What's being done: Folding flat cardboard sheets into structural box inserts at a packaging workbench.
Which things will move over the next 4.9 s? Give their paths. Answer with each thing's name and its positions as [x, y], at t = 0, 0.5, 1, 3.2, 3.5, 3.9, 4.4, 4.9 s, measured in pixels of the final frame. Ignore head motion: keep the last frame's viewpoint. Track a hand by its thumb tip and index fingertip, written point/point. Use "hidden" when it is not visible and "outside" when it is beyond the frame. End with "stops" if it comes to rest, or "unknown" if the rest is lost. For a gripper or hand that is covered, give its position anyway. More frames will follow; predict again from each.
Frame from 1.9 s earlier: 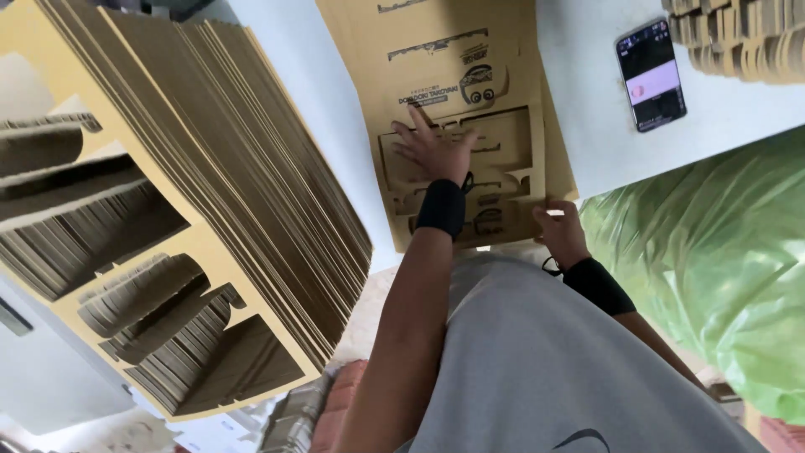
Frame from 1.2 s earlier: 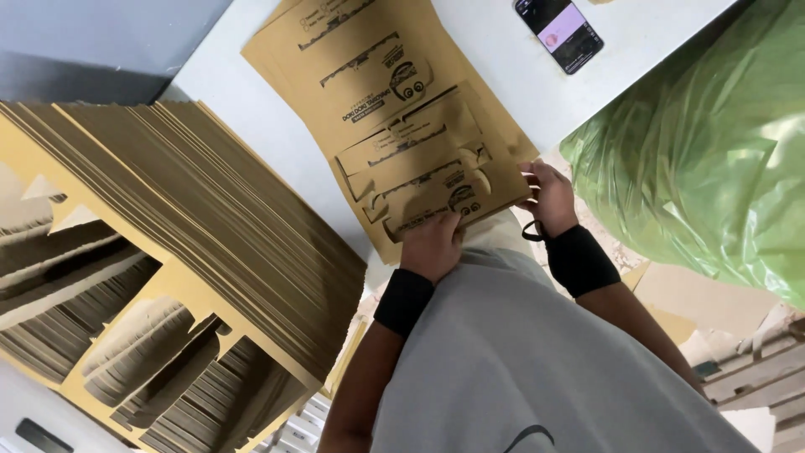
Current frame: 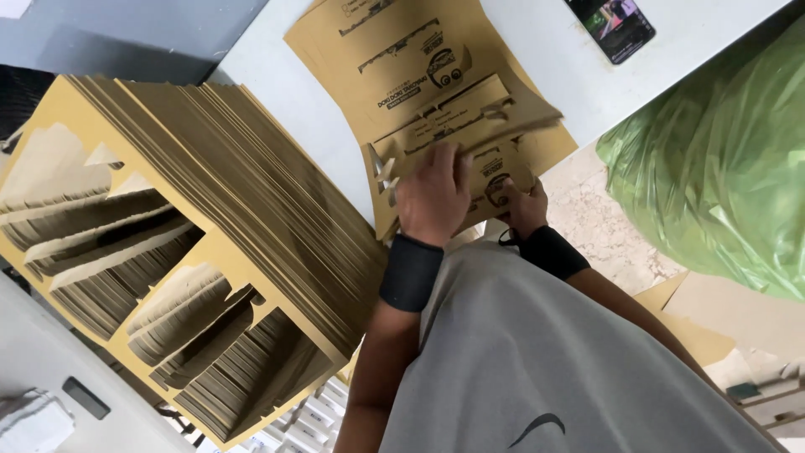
bunch of printed cardboard box blanks: [465, 170] [686, 159] outside outside outside hidden hidden hidden
cardboard offcut frame bundle: [434, 111] [434, 123] [436, 113] outside outside hidden hidden hidden
left hand: [466, 154]/[455, 152] [462, 171]/[456, 170] [477, 192]/[476, 184] outside unknown
right hand: [506, 176]/[516, 173] [749, 203]/[762, 201] outside unknown

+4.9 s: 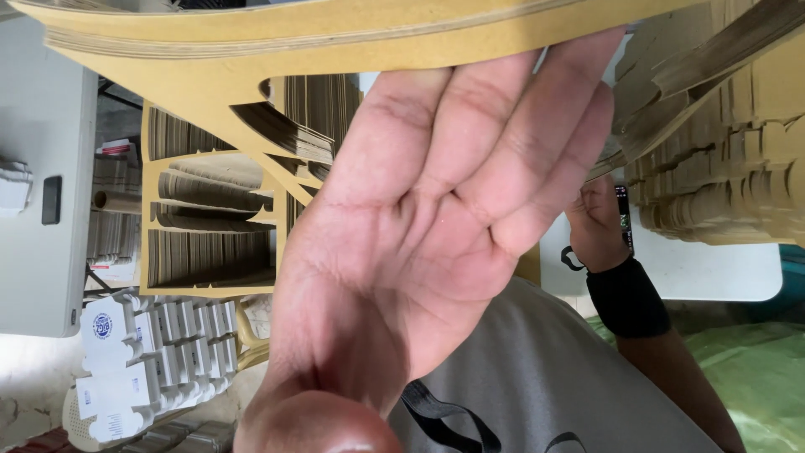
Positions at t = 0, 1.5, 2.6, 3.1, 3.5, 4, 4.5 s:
left hand: [332, 281]/[446, 8] [402, 225]/[402, 229] [418, 266]/[409, 266] [410, 268]/[403, 272] [416, 278]/[408, 284] [420, 274]/[416, 283] [411, 289]/[429, 284]
right hand: [563, 181]/[553, 207] [529, 241]/[536, 245] [422, 277]/[434, 290] [447, 296]/[454, 297] [452, 296]/[458, 297] [449, 294]/[457, 292] [451, 280]/[464, 290]

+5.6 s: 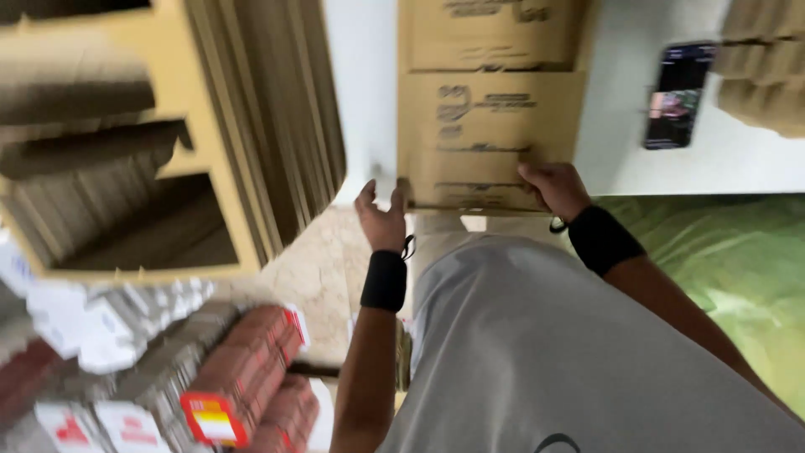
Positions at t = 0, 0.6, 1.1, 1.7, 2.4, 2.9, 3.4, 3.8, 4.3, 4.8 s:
stack of printed die-cut cardboard sheets: [493, 76] [478, 71] [485, 70] [479, 68] [488, 69] [476, 76] [481, 76] [479, 73] [486, 80] [484, 82]
left hand: [398, 193]/[372, 183] [514, 200]/[559, 131] [510, 189]/[556, 124] [519, 202]/[553, 126] [515, 198]/[555, 128] [504, 179]/[545, 128] [530, 184]/[543, 121] [526, 192]/[539, 129] [420, 118]/[394, 107] [422, 119]/[412, 123]
right hand: [523, 166]/[526, 190] [555, 195]/[528, 221] [554, 192]/[534, 222] [551, 201]/[522, 224] [563, 193]/[525, 217] [559, 199]/[536, 216] [530, 191]/[535, 198] [545, 206]/[542, 196] [562, 195]/[571, 207] [429, 128]/[440, 150]

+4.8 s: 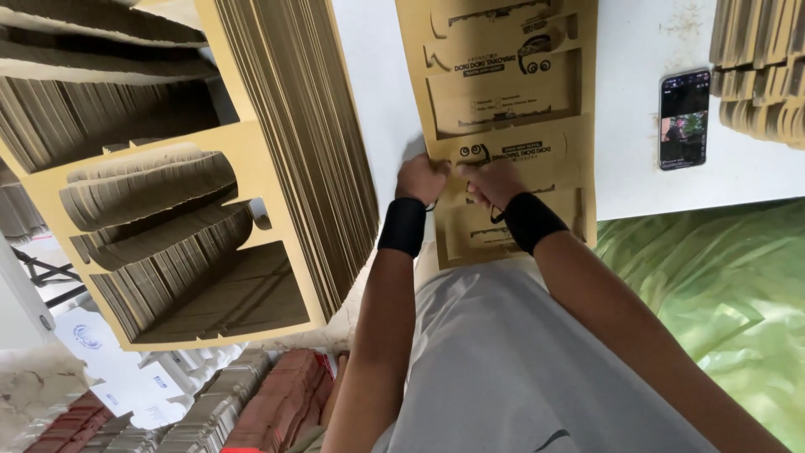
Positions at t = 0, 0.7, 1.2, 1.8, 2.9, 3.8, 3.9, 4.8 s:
stack of printed die-cut cardboard sheets: [506, 126] [500, 125] [503, 122] [488, 125] [486, 126] [495, 131] [498, 132] [501, 121]
left hand: [450, 164]/[439, 167] [431, 186]/[422, 171] [436, 192]/[429, 187] [445, 206]/[430, 189] [437, 247]/[420, 241] [444, 205]/[450, 216] [441, 207]/[443, 218] [445, 181]/[426, 184]
right hand: [459, 172]/[471, 191] [457, 180]/[466, 199] [445, 182]/[459, 197] [447, 199]/[463, 201] [458, 181]/[467, 194] [442, 183]/[457, 196] [440, 188]/[458, 199] [462, 211]/[482, 219]

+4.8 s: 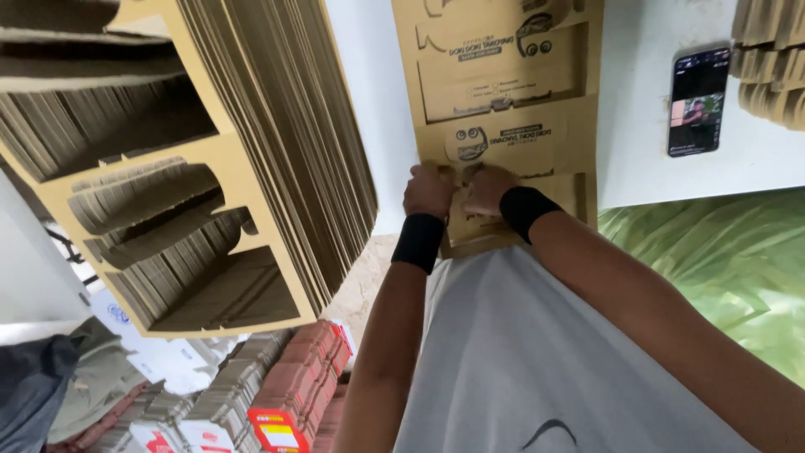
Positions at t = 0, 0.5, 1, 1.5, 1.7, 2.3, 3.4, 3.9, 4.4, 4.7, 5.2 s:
stack of printed die-cut cardboard sheets: [503, 111] [501, 113] [517, 112] [485, 117] stops
left hand: [445, 174]/[426, 176] [447, 171]/[436, 166] [466, 171]/[447, 152] [426, 175]/[410, 167] [425, 176]/[407, 166] [546, 145]/[473, 119] [544, 138]/[464, 110] [523, 146]/[458, 113] [553, 142]/[464, 112] [569, 164]/[486, 114] [538, 195]/[511, 125]
right hand: [463, 202]/[483, 211] [453, 156]/[462, 182] [458, 160]/[470, 173] [551, 145]/[572, 129] [547, 135]/[573, 133] [559, 140]/[562, 138] [540, 144]/[548, 153] [529, 157]/[552, 162] [560, 165]/[564, 158] [561, 166]/[565, 159] [559, 179]/[566, 186]

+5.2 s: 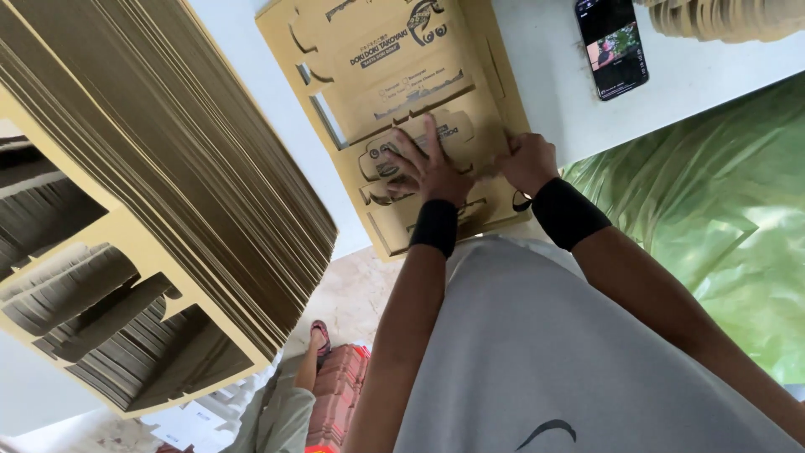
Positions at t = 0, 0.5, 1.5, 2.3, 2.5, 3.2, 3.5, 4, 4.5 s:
left hand: [478, 177]/[425, 116] [488, 169]/[421, 112] [486, 139]/[395, 124] [481, 155]/[394, 124] [485, 144]/[396, 123] [480, 145]/[393, 120] [484, 146]/[394, 122] [477, 149]/[390, 126] [477, 147]/[387, 126]
right hand: [500, 154]/[510, 158] [503, 145]/[496, 169] [499, 153]/[500, 172] [505, 127]/[519, 153] [510, 146]/[513, 162] [488, 130]/[499, 165] [488, 144]/[510, 141] [501, 144]/[508, 137] [499, 147]/[506, 139]

